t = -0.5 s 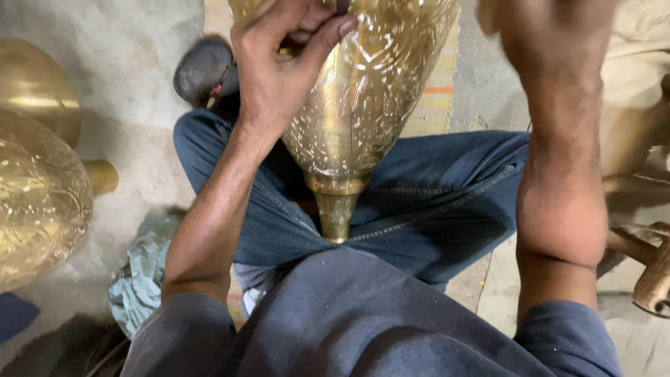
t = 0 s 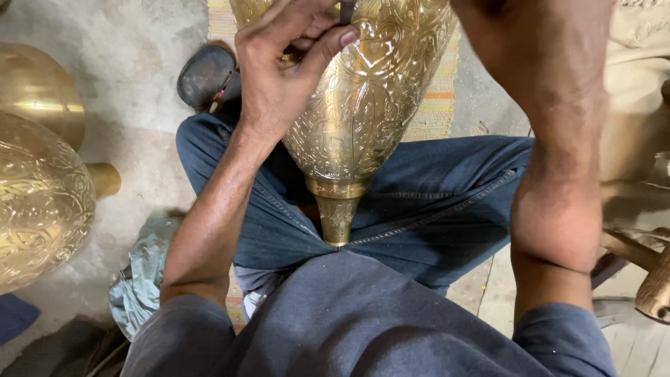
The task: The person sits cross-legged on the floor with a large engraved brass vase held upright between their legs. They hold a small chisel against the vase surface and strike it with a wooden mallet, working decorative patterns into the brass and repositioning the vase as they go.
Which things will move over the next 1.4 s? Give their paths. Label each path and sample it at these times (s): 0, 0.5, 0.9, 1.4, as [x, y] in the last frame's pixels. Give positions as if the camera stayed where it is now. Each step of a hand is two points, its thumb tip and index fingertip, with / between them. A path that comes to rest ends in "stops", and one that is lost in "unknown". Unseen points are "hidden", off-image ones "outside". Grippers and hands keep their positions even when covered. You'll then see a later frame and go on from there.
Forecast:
wooden mallet: hidden outside outside [473, 2]
left hand: [348, 38]/[334, 10] [348, 36]/[336, 2] [347, 36]/outside [343, 36]/outside

